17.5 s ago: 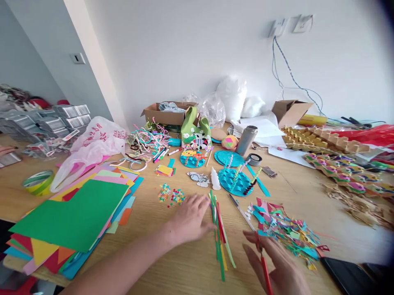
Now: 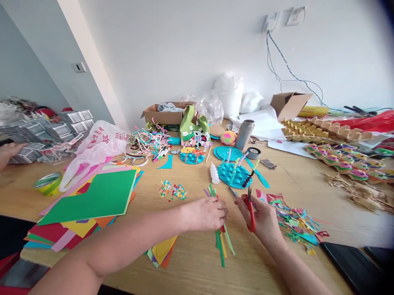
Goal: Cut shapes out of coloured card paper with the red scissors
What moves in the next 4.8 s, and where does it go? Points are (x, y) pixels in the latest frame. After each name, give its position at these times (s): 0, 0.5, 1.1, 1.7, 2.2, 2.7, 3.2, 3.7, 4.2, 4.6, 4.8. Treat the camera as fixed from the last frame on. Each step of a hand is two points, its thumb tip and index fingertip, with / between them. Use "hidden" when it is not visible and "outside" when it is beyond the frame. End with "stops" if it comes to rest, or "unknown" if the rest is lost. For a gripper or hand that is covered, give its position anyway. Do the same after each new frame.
bundle of coloured paper strips: (220, 225) (221, 219) (208, 199) (196, 178) (192, 168) (193, 169) (193, 166) stops
green paper strips: (219, 234) (220, 227) (210, 203) (198, 181) (196, 172) stops
short purple paper strip: hidden hidden hidden (194, 184) (194, 185) (194, 185) (188, 177) (182, 170) stops
short purple paper strip: hidden hidden hidden (204, 190) (204, 190) (204, 190) (204, 190) (204, 190) (188, 173) stops
left hand: (221, 220)/(221, 220) (219, 218)/(215, 217) (209, 195)/(206, 196) (192, 172)/(193, 173) (188, 168)/(190, 169) (185, 169)/(187, 169) (195, 191)/(195, 190) (191, 187)/(195, 182) (186, 182)/(189, 179) (170, 164)/(174, 161) (173, 165)/(176, 165)

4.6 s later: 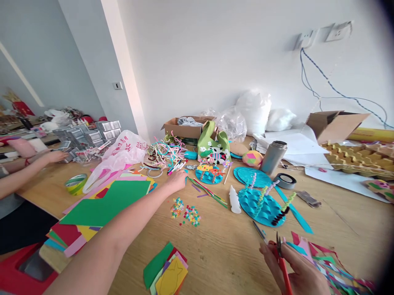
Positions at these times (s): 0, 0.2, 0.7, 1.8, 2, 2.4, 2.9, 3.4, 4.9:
green paper strips: (211, 194) (211, 194) (211, 194) hidden hidden (213, 189) (212, 200) (210, 197) (201, 168)
left hand: (184, 180)/(189, 177) (187, 182)/(190, 181) (189, 181)/(191, 183) (217, 203)/(216, 202) (218, 201)/(217, 202) (214, 191)/(215, 192) (201, 189)/(202, 190) (201, 190)/(200, 191) (194, 171)/(196, 175)

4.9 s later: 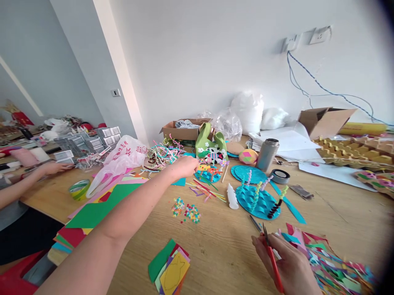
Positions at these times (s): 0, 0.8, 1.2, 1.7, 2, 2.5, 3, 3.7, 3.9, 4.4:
red scissors: (269, 250) (209, 202) (203, 191) (198, 185) (197, 189) (201, 201) (219, 207) (229, 210) (229, 211) (238, 226)
green paper strips: (198, 168) (164, 182) (165, 181) (166, 188) (176, 194) (180, 205) (188, 222) (193, 232) (191, 235) (190, 247)
left hand: (192, 171)/(194, 174) (163, 189)/(164, 190) (163, 189)/(165, 188) (166, 191)/(168, 191) (175, 200)/(177, 201) (178, 212)/(184, 210) (196, 211)/(198, 215) (203, 223)/(203, 228) (201, 227)/(201, 232) (201, 237)/(201, 243)
right hand: (255, 242)/(260, 251) (210, 199)/(207, 197) (200, 189)/(202, 188) (189, 181)/(192, 187) (184, 184)/(188, 190) (184, 194)/(194, 194) (197, 200)/(209, 199) (206, 200)/(217, 200) (205, 201)/(216, 202) (212, 211)/(222, 216)

